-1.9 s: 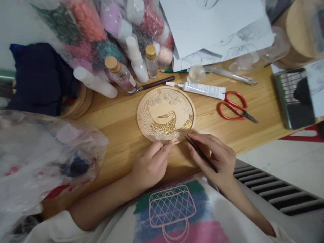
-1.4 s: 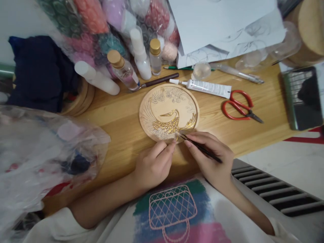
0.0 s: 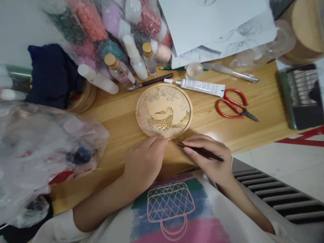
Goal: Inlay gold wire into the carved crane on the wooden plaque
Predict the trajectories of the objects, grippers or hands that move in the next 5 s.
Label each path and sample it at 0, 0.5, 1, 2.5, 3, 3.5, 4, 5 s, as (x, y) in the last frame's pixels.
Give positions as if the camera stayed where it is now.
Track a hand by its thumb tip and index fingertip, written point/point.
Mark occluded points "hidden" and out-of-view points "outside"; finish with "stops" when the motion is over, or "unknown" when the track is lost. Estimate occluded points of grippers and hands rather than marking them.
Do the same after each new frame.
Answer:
black tweezers: (201, 151) (191, 159) (194, 153) (202, 143) (200, 144) (193, 147) (185, 147) (192, 140)
thin gold wire: (171, 140) (172, 140) (178, 138) (175, 135) (175, 135) (170, 135) (167, 132) (167, 130)
left hand: (163, 142)/(167, 144) (164, 142)/(167, 139) (170, 151)/(177, 141) (167, 144)/(175, 136) (165, 144)/(174, 137) (159, 144)/(165, 139) (161, 133)/(159, 140) (161, 129)/(160, 134)
right hand: (184, 149)/(182, 145) (179, 158)/(171, 151) (179, 148)/(173, 143) (186, 139)/(185, 132) (185, 139)/(182, 134) (180, 140)/(173, 136) (176, 141)/(166, 137) (178, 136)/(174, 132)

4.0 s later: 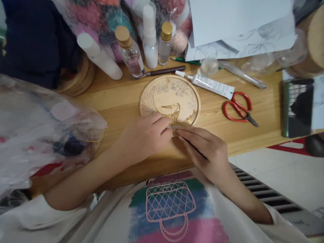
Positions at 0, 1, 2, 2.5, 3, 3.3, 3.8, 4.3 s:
black tweezers: (193, 146) (201, 140) (211, 142) (207, 141) stops
thin gold wire: (174, 129) (174, 127) (182, 130) stops
left hand: (168, 129)/(163, 137) (167, 125)/(165, 130) (172, 131)/(173, 136) stops
right hand: (183, 139)/(173, 134) (186, 134)/(182, 130) (195, 137)/(195, 133) (192, 136)/(191, 133) stops

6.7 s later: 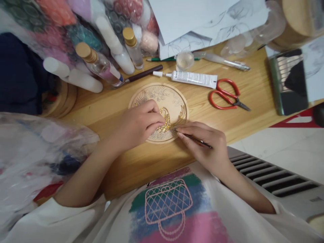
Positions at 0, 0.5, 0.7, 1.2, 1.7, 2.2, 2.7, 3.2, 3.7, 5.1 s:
black tweezers: (193, 138) (194, 138) (195, 138) (202, 135) (197, 137) (193, 138) (192, 139) (192, 139) (202, 136) (193, 116)
right hand: (180, 136)/(176, 134) (180, 136)/(177, 133) (181, 135)/(178, 133) (186, 131)/(184, 129) (182, 135)/(180, 132) (179, 134)/(175, 133) (179, 133)/(175, 134) (180, 134)/(176, 134) (187, 130)/(186, 128) (221, 101)/(221, 98)

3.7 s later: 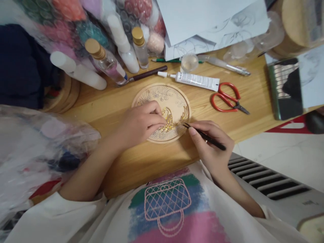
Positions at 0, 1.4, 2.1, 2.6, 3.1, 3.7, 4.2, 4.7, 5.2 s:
black tweezers: (205, 136) (196, 117) stops
red-handled scissors: (230, 101) (226, 102) (208, 138) (200, 136) (200, 137) (197, 139) (194, 138) (193, 138) (191, 136)
right hand: (189, 131)/(189, 128) (222, 104)/(223, 100) (224, 146)/(212, 135) (211, 144)/(203, 136) (208, 147)/(203, 138) (206, 149)/(199, 141) (201, 151)/(197, 140) (200, 150)/(195, 140) (202, 148)/(193, 140)

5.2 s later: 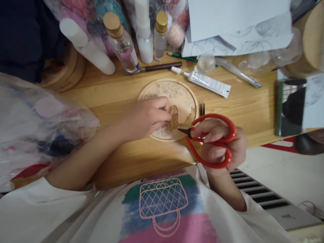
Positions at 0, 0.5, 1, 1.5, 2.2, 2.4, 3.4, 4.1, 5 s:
red-handled scissors: (207, 138) (205, 136) (204, 135) (206, 136) (244, 108) (234, 105) (210, 109) (211, 110) (217, 111)
thin gold wire: (174, 125) (174, 125) (173, 126) (175, 125) (169, 108) (164, 104) (138, 98) (128, 92) (129, 94)
left hand: (170, 118)/(167, 125) (168, 118)/(166, 126) (169, 118)/(168, 125) (169, 118)/(166, 127) (164, 124)/(172, 124) (173, 128)/(178, 125) (187, 142)/(178, 143) (182, 138)/(174, 145) (181, 138)/(174, 143)
right hand: (214, 152)/(203, 143) (210, 148)/(200, 141) (202, 146)/(197, 142) (207, 142)/(200, 141) (297, 78)/(256, 99) (277, 77)/(246, 94) (233, 77)/(222, 94) (241, 81)/(220, 94) (259, 79)/(222, 98)

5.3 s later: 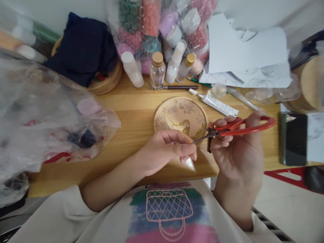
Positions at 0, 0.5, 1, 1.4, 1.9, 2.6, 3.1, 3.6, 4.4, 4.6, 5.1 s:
red-handled scissors: (230, 130) (229, 128) (226, 128) (227, 126) (243, 130) (236, 130) (232, 122) (233, 119) (243, 121) (270, 120) hidden
thin gold wire: (163, 108) (166, 119) (160, 114) (160, 116) (150, 124) (152, 114) (148, 110) (145, 107) (147, 115) hidden hidden
left hand: (204, 147)/(191, 151) (206, 149)/(193, 152) (206, 150)/(193, 152) (208, 161)/(199, 164) (216, 153)/(229, 154) (235, 167)/(231, 163) (231, 161)/(223, 162) (220, 158)/(218, 158) (214, 152)/(235, 158) (248, 162)/(273, 176) unknown
right hand: (265, 110)/(234, 121) (255, 109)/(229, 119) (245, 108)/(229, 120) (245, 102)/(232, 117) (260, 110)/(245, 119) (239, 95)/(237, 121) (239, 78)/(232, 111) (249, 70)/(233, 106) (287, 64)/(245, 106) outside/(278, 103) unknown

